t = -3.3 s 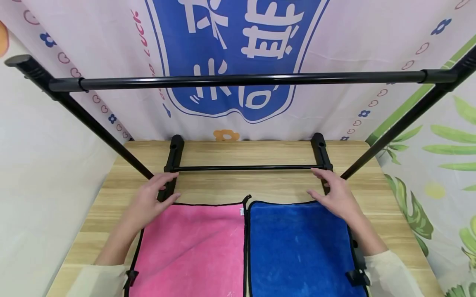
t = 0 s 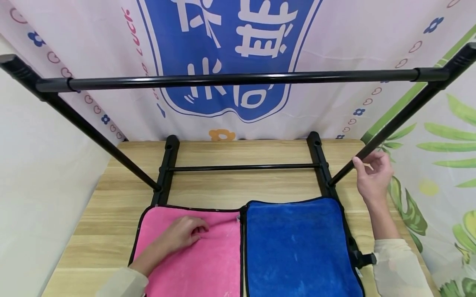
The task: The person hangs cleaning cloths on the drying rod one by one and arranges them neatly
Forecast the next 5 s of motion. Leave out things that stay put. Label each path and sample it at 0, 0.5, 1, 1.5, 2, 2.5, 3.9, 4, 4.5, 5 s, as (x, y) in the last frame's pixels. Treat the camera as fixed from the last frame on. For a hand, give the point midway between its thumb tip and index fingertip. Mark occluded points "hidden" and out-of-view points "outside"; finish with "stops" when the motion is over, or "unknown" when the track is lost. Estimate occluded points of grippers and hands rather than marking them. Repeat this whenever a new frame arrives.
pink cleaning cloth with black trim: (188, 254) (189, 253) (189, 253) (189, 251) (189, 247) (189, 242) (191, 224) (191, 222) (199, 211) (195, 199)
left hand: (198, 232) (199, 234) (199, 233) (195, 228) (190, 223) (189, 217) (185, 203) (184, 201) (181, 192) (177, 180)

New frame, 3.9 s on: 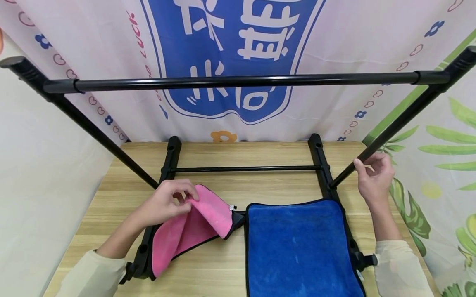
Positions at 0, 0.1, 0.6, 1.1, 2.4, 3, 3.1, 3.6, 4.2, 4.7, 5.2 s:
pink cleaning cloth with black trim: (193, 224) (193, 222) (201, 211) (197, 199) (185, 180) (183, 172) (182, 171) (176, 162) (170, 149) (157, 142) (155, 139)
left hand: (187, 203) (186, 202) (183, 192) (180, 181) (159, 155) (158, 140) (158, 138) (148, 122) (136, 101) (119, 88) (116, 83)

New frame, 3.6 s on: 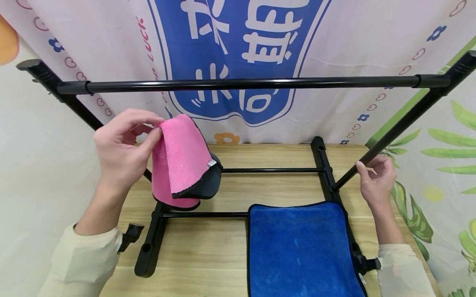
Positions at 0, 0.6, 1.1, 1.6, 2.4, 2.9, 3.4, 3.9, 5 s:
pink cleaning cloth with black trim: (181, 162) (176, 148) (164, 142) (162, 139) (161, 136) (161, 136) (160, 136) (161, 136) (177, 159)
left hand: (155, 122) (145, 103) (129, 90) (127, 85) (129, 78) (126, 80) (125, 80) (126, 80) (156, 120)
right hand: (355, 161) (356, 161) (356, 161) (357, 161) (353, 156) (265, 154) (229, 143) (200, 132) (182, 116)

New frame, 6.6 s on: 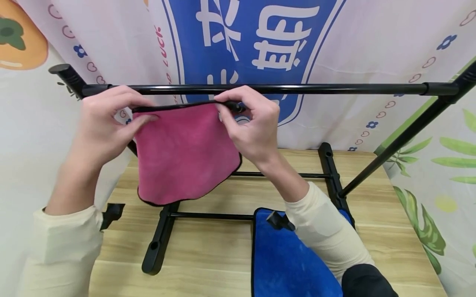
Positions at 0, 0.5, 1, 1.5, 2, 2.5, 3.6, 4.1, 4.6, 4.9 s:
pink cleaning cloth with black trim: (186, 151) (189, 143) (187, 146) (185, 137) (184, 132) (182, 124) stops
left hand: (150, 112) (122, 110) (103, 100) (96, 88) (93, 77) (99, 72) (112, 67) (101, 82) (107, 86) (106, 83)
right hand: (211, 100) (228, 102) (243, 100) (250, 94) (252, 83) (252, 75) (263, 57) (261, 76) (254, 88) (255, 86)

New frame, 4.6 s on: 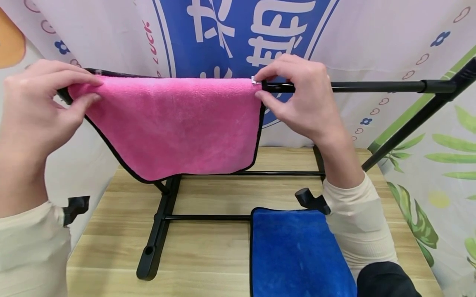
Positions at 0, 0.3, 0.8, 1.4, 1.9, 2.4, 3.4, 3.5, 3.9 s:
pink cleaning cloth with black trim: (178, 124) (177, 123) (178, 118) (181, 107) (181, 122) (180, 119) stops
left hand: (92, 85) (90, 82) (88, 71) (94, 55) (98, 69) (90, 84) (87, 79) (89, 77) (87, 70)
right hand: (250, 86) (251, 85) (255, 72) (259, 52) (264, 63) (254, 86) (256, 83) (256, 81) (258, 73)

